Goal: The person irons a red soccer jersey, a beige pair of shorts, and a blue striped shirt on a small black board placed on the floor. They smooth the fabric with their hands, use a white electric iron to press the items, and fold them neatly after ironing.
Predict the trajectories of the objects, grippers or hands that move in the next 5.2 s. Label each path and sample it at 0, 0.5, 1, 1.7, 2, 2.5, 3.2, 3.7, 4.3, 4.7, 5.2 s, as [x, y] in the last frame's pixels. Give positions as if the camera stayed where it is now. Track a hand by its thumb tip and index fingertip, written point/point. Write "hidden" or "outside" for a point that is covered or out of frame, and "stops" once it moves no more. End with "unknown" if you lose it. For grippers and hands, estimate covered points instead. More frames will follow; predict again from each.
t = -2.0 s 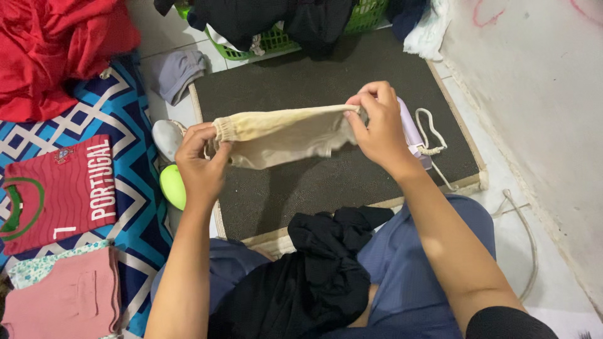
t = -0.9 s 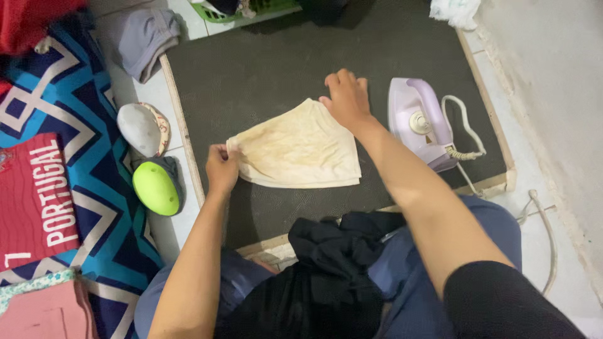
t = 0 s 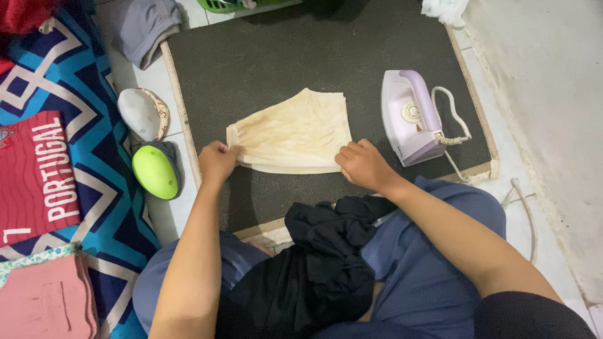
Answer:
white and lilac electric iron: [412, 117] [412, 117] [402, 113] [306, 145] [302, 130] [295, 135] [329, 155] [333, 122] [327, 117] [316, 155] [305, 152]
left hand: [237, 147]/[231, 156] [240, 147]/[224, 142] [243, 140]/[228, 144] [244, 141]/[235, 143] [243, 141]/[237, 141] [245, 144]/[240, 143] stops
right hand: [344, 166]/[345, 165] [384, 112]/[395, 92] [396, 87]/[417, 92] [286, 151]/[302, 137] [282, 126]/[303, 120] [274, 137]/[290, 127] [308, 161]/[328, 146] [315, 111]/[331, 108] [307, 109]/[333, 107] [302, 161]/[319, 144] [291, 161]/[304, 143]

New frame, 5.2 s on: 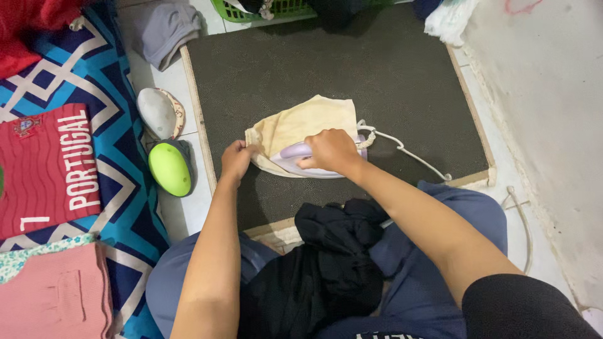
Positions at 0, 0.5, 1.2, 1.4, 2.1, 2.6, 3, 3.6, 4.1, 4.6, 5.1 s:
beige shorts: [300, 130] [305, 132] [309, 144] [312, 141] [336, 128] [360, 134] [338, 129] [331, 126] [336, 116] stops
white and lilac electric iron: [316, 157] [313, 165] [356, 148] [353, 134] [394, 142] [394, 143] [354, 164] [341, 167] [322, 144] [316, 150] [326, 144]
left hand: [255, 148]/[253, 149] [256, 148]/[253, 149] [256, 146]/[252, 148] [259, 142]/[254, 143] [343, 139]/[333, 134] [336, 161]/[326, 153] [306, 170]/[298, 176] [305, 165]/[299, 173] [295, 166]/[292, 170] [281, 161]/[280, 163] [305, 166]/[298, 151]
right hand: [302, 165]/[315, 149] [297, 173]/[314, 161] [341, 134]/[363, 134] [340, 118]/[359, 119] [387, 121]/[403, 126] [389, 121]/[405, 126] [338, 155]/[351, 146] [325, 157]/[340, 153] [305, 127]/[320, 125] [298, 133]/[313, 131] [306, 127]/[320, 122]

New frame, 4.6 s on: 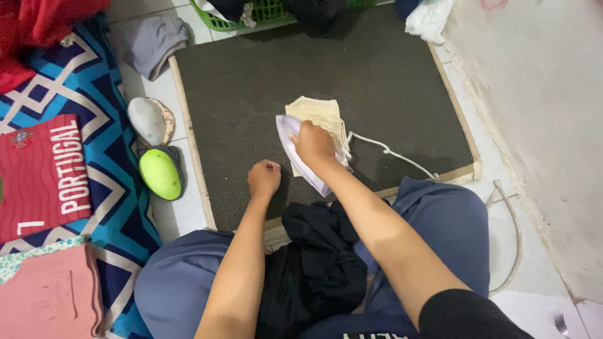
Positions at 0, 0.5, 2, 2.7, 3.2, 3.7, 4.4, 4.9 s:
beige shorts: [318, 118] [318, 118] [299, 156] outside outside outside outside outside
white and lilac electric iron: [307, 153] [317, 147] [394, 148] [397, 144] stops
left hand: [276, 165]/[276, 167] [298, 169]/[291, 155] [284, 158]/[289, 150] outside/[221, 335] outside outside outside outside
right hand: [290, 137]/[304, 135] [297, 131]/[311, 126] [388, 128]/[405, 133] outside/[192, 325] [69, 334]/outside outside outside outside

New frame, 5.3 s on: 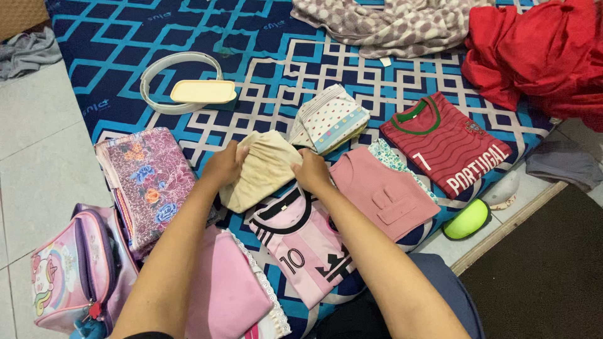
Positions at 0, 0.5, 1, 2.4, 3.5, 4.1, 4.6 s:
beige shorts: [262, 169] [245, 163] hidden hidden hidden hidden hidden
left hand: [246, 149]/[237, 152] [326, 148]/[319, 116] [593, 312]/outside outside [492, 307]/[499, 272] outside outside
right hand: [292, 165]/[299, 154] [377, 183]/[398, 161] outside outside outside outside outside

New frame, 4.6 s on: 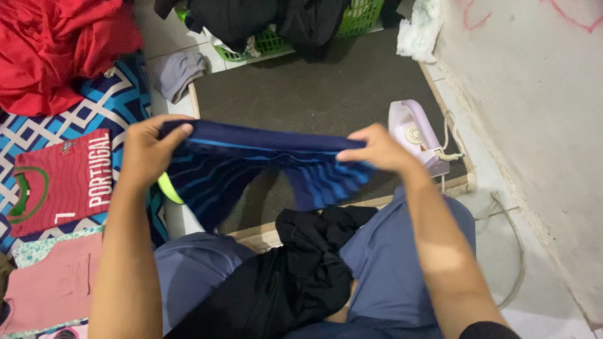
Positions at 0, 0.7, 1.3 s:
blue striped boxer shorts: [269, 160] [280, 84] [290, 120]
left hand: [190, 129]/[192, 122] [221, 128]/[214, 122] [254, 184]/[250, 175]
right hand: [345, 159]/[347, 154] [375, 103]/[367, 98] [361, 163]/[359, 158]

